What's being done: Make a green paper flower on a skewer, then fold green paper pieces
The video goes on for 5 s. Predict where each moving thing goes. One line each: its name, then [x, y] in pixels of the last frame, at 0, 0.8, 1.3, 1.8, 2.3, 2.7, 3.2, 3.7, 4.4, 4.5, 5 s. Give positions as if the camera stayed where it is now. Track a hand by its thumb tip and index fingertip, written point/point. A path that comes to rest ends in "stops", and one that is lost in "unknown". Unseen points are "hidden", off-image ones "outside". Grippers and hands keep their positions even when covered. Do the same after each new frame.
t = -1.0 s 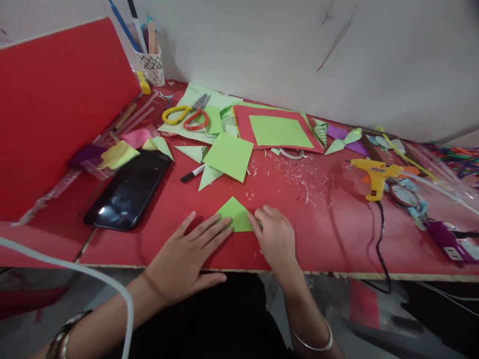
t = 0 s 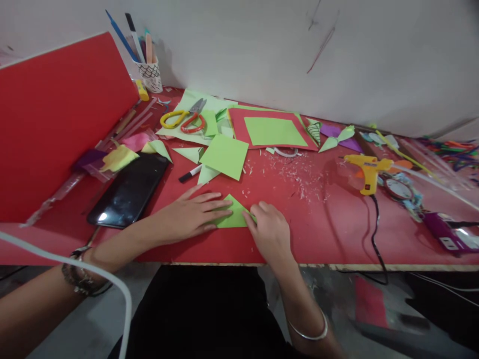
folded green paper: [233, 215] [235, 214] [232, 209] [240, 218] [241, 212] [239, 208] [244, 217] [241, 213] [238, 209] [241, 206] [242, 208]
left hand: [218, 226]/[235, 214] [216, 225]/[232, 213] [218, 221]/[232, 205] [235, 207]/[227, 213] [194, 177]/[189, 185] [223, 203]/[216, 211] [229, 205]/[216, 223] [222, 201]/[208, 218] [218, 191]/[210, 200] [206, 182]/[200, 193] [231, 200]/[221, 206]
right hand: [243, 213]/[252, 219] [272, 220]/[276, 205] [244, 220]/[238, 211] [243, 211]/[242, 217] [263, 208]/[263, 217] [263, 204]/[256, 206] [262, 205]/[260, 214] [267, 205]/[262, 200] [252, 204]/[252, 214] [262, 202]/[261, 213] [257, 201]/[254, 206]

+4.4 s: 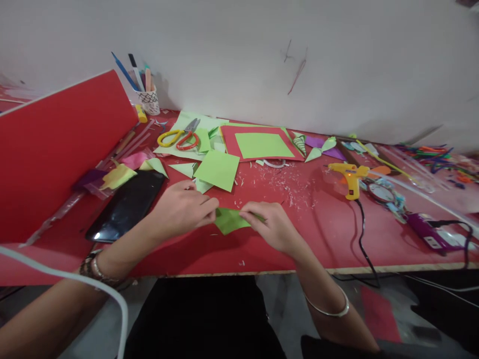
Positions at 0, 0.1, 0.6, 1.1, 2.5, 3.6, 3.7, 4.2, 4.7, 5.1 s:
folded green paper: [230, 219] [232, 216] [234, 218] [236, 222] [224, 179] [225, 192] [229, 182] [232, 172] [230, 178] [230, 173]
left hand: [211, 203]/[204, 212] [200, 196]/[195, 206] [224, 211]/[215, 217] [225, 210]/[208, 227] [221, 177]/[228, 169] [215, 177]/[218, 176] [212, 172]/[218, 165] [215, 180]/[214, 185] [226, 184]/[225, 173] [227, 184]/[220, 166]
right hand: [242, 214]/[243, 223] [251, 211]/[251, 222] [247, 211]/[245, 216] [254, 210]/[254, 218] [230, 178]/[226, 183] [248, 188]/[242, 189] [252, 183]/[246, 184] [252, 181]/[252, 183] [244, 184]/[248, 189] [246, 181]/[247, 174]

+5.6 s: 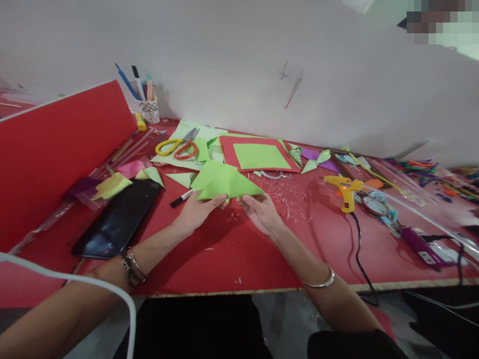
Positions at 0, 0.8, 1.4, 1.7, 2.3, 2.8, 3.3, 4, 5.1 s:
folded green paper: [230, 184] [229, 190] [231, 194] [232, 199] [230, 202] stops
left hand: [227, 195]/[224, 202] [229, 202]/[228, 200] [228, 205]/[225, 209] [226, 201]/[221, 208] [233, 211]/[231, 204] [232, 206]/[228, 219] unknown
right hand: [242, 197]/[242, 192] [235, 202]/[234, 202] [235, 203]/[234, 207] [231, 209]/[230, 209] [236, 204]/[233, 203] [236, 201]/[235, 202] [233, 206]/[234, 204] [235, 204]/[238, 204] [232, 206]/[237, 208]

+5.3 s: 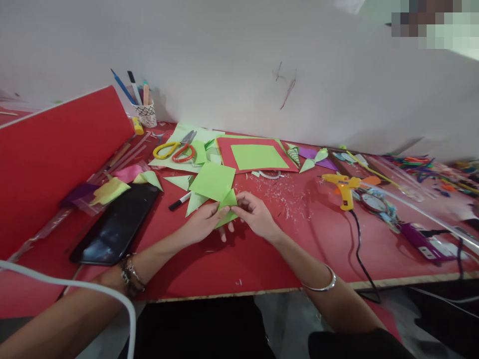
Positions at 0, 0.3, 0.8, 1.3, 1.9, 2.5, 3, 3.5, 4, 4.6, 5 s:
left hand: [231, 208]/[233, 221] [232, 208]/[235, 220] [231, 207]/[228, 220] [231, 206]/[225, 217] [220, 200]/[214, 211] [228, 208]/[224, 216] [224, 203]/[212, 216] [229, 209]/[223, 224] [230, 210]/[223, 223] stops
right hand: [231, 208]/[233, 205] [231, 207]/[230, 197] [231, 207]/[233, 218] [231, 206]/[233, 217] [235, 201]/[241, 214] [228, 212]/[232, 221] [229, 211]/[232, 225] [226, 215]/[235, 226] [231, 208]/[234, 215] [229, 210]/[238, 226] [233, 207]/[240, 224]

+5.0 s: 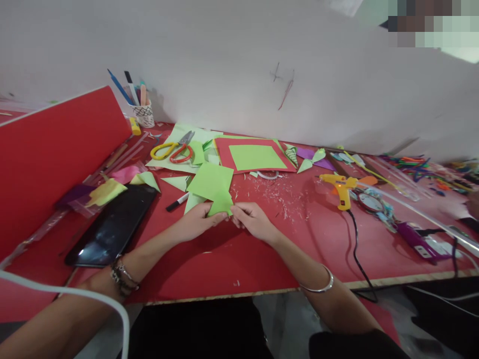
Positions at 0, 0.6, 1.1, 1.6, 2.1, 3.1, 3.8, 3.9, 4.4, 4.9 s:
left hand: [228, 214]/[221, 224] [227, 213]/[228, 215] [222, 206]/[219, 213] [220, 204]/[218, 189] [229, 217]/[225, 220] [226, 213]/[223, 223] stops
right hand: [231, 208]/[238, 225] [230, 208]/[233, 219] [240, 197]/[234, 201] [228, 212]/[229, 210] [231, 208]/[233, 208] [229, 212]/[229, 211] [230, 212]/[224, 209] [230, 212]/[224, 210] [230, 212]/[227, 210] [228, 214]/[231, 194]

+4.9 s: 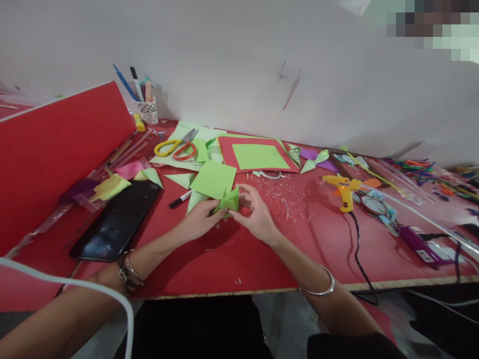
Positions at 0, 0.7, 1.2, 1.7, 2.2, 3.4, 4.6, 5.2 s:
folded green paper: [229, 201] [231, 203] [230, 203] [227, 200] [227, 203] [226, 211] [237, 206] [231, 200]
left hand: [230, 209]/[226, 219] [228, 207]/[225, 207] [229, 208]/[225, 210] [226, 203]/[220, 208] [224, 204]/[217, 210] [231, 212]/[227, 221] [230, 209]/[227, 211] [227, 204]/[222, 207]
right hand: [231, 212]/[235, 192] [229, 212]/[224, 206] [229, 211]/[225, 207] [229, 211]/[233, 221] [232, 208]/[236, 221] [232, 207]/[237, 220] [232, 210]/[230, 220] [233, 208]/[237, 221]

